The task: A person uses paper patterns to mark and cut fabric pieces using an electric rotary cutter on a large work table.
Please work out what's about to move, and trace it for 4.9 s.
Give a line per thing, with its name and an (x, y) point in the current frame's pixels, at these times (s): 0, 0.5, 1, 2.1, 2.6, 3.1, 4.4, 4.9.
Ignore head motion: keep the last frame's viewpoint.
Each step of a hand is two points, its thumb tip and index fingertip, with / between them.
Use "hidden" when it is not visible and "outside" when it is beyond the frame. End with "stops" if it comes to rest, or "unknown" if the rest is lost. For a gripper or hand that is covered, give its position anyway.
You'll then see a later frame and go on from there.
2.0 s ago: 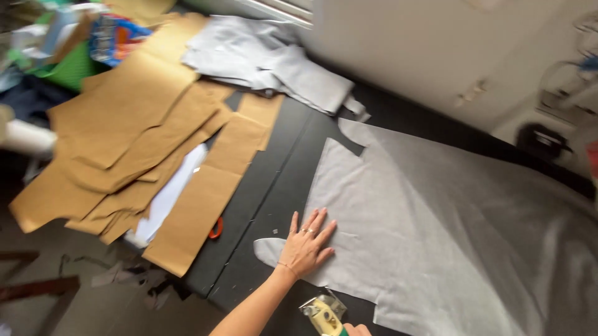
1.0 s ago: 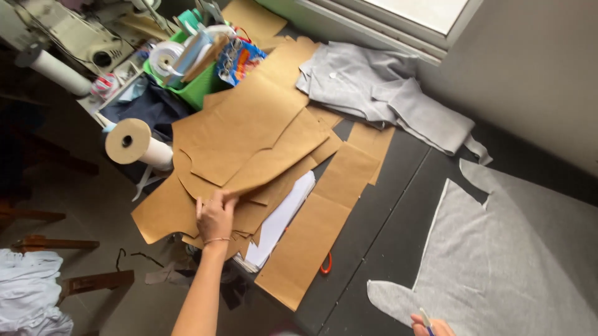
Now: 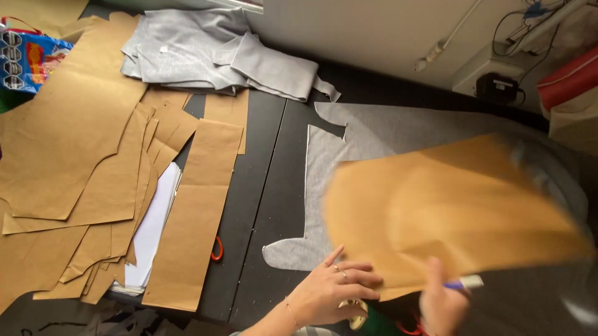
large brown paper pattern with a rounded end: (444, 215) (389, 198) (383, 200) (383, 200) (387, 199) (383, 200) stops
blue pen with white cap: (460, 284) (407, 264) (457, 261) (457, 258) (459, 256) (453, 257) stops
left hand: (367, 309)/(374, 297) (314, 213)/(332, 219) (316, 229)/(308, 203) (315, 240)/(307, 236) (316, 242)/(306, 237) (308, 244)/(299, 242) (311, 245)/(302, 247) (310, 244)/(299, 248)
right hand: (436, 259)/(432, 286) (432, 252)/(412, 234) (449, 268)/(451, 251) (436, 254)/(447, 262) (440, 255)/(447, 261) (435, 256)/(439, 266) (430, 256)/(439, 272) (434, 254)/(442, 273)

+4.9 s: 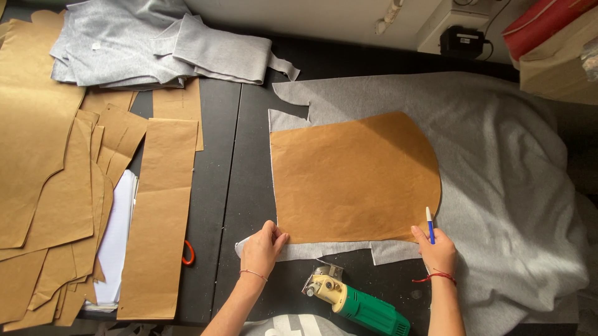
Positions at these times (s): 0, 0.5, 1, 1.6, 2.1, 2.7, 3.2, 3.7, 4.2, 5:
small folded brown paper pattern: (122, 133) (122, 133) (122, 133) (179, 151) (290, 223) (301, 129) (238, 200) stops
blue pen with white cap: (430, 227) (438, 221) (355, 225) (344, 226) (332, 226) (327, 104) (264, 170) (299, 204) (294, 219) (294, 222)
stack of brown paper patterns: (39, 163) (39, 163) (39, 163) (39, 163) (39, 163) (39, 163) (39, 163) (22, 163) (14, 152) outside
left hand: (285, 235)/(274, 241) (267, 240)/(261, 243) (144, 220)/(132, 212) (154, 196)/(166, 190) (268, 218)/(258, 204) (202, 187)/(202, 179) (162, 158)/(145, 147) (42, 217)/(53, 201) (0, 233)/(21, 214) outside
right hand: (415, 227)/(424, 245) (417, 226)/(436, 236) (342, 230)/(348, 233) unknown

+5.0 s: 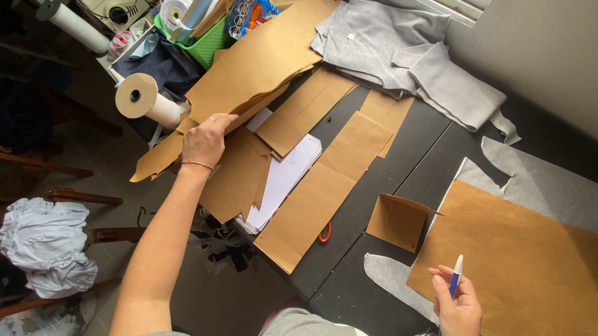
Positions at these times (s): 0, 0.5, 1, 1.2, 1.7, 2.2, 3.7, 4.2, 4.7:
blue pen with white cap: (455, 277) (454, 278) (449, 276) (450, 278) (452, 279) (447, 281) (442, 287) (438, 277) (432, 272)
stack of brown paper patterns: (248, 75) (247, 86) (249, 93) (250, 91) (251, 82) (250, 86) (254, 92) (245, 95) (249, 92)
left hand: (214, 126)/(234, 116) (221, 140)/(246, 128) (275, 152)/(271, 147) (289, 158)/(276, 144) (261, 118)/(265, 124) (266, 122)/(264, 129) (268, 149)/(286, 136) (264, 164)/(257, 147) (232, 156)/(232, 157)
right hand: (438, 276)/(439, 268) (435, 278)/(437, 270) (431, 278)/(432, 268) (432, 279)/(434, 270) (434, 280)/(435, 271) (429, 282)/(431, 272) (426, 287)/(425, 279) (420, 279)/(422, 272) (415, 276)/(415, 269)

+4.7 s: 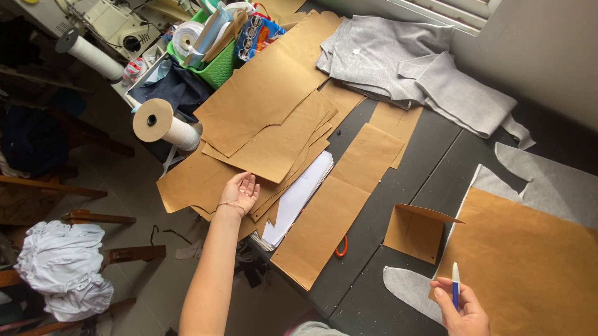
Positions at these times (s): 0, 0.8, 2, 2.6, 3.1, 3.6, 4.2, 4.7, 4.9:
large brown paper pattern with a rounded end: (533, 266) (552, 290) outside (439, 162) (540, 181) (497, 169) outside (582, 305) (578, 302)
blue pen with white cap: (456, 286) outside outside outside outside outside outside outside outside
stack of brown paper patterns: (262, 112) (274, 111) stops
left hand: (246, 174)/(246, 174) (418, 303)/(421, 288) (497, 324)/(491, 293) (336, 223)/(323, 239) (393, 232)/(392, 213) (379, 236)/(379, 220) (477, 289)/(466, 280) (445, 298)/(437, 291) (442, 299)/(436, 298)
right hand: (438, 289)/(438, 282) outside outside outside outside outside outside outside outside

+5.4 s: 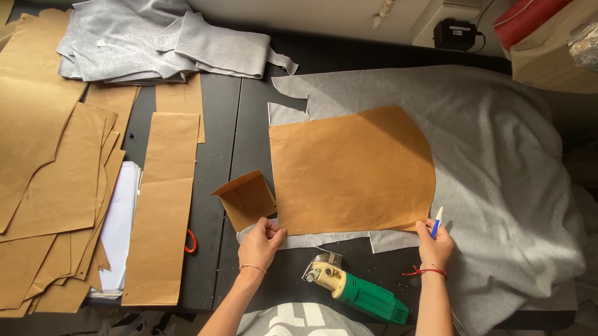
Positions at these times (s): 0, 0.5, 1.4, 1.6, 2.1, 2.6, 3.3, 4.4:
blue pen with white cap: (435, 225) (438, 225) (437, 226) (438, 229) (450, 217) (425, 117) (453, 170) (324, 223)
left hand: (282, 231)/(276, 236) (283, 234)/(277, 237) (300, 208)/(310, 200) (318, 202)/(326, 176) (388, 198)/(398, 159) (415, 167)/(408, 112) (420, 191)/(424, 184) (299, 225)/(307, 213)
right hand: (418, 224)/(425, 222) (415, 224)/(427, 220) (419, 225)/(427, 220) (421, 226)/(429, 222) (437, 217)/(436, 217) (423, 114)/(424, 111) (450, 168)/(452, 163) (308, 230)/(306, 227)

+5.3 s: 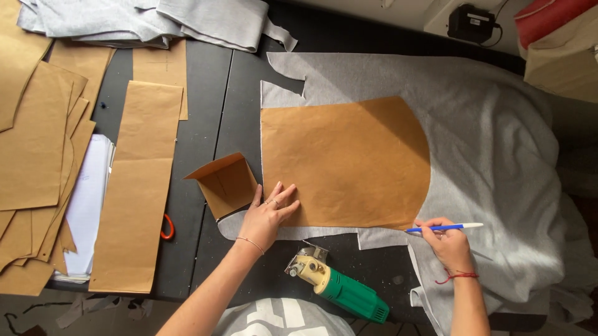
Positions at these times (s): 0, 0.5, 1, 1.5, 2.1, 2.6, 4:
large brown paper pattern with a rounded end: (346, 165) (346, 165) (346, 165) (347, 161) (412, 171) (416, 280) hidden
blue pen with white cap: (445, 227) (318, 110) (353, 95) (440, 95) (469, 250) hidden (488, 309)
left hand: (276, 217)/(298, 204) (297, 176)/(292, 124) (300, 176)/(291, 119) (286, 128)/(286, 117) (376, 227)/(360, 215) outside outside
right hand: (420, 227)/(421, 226) (304, 115)/(304, 111) (337, 101)/(337, 101) (423, 97)/(426, 97) (416, 261)/(464, 245) outside outside

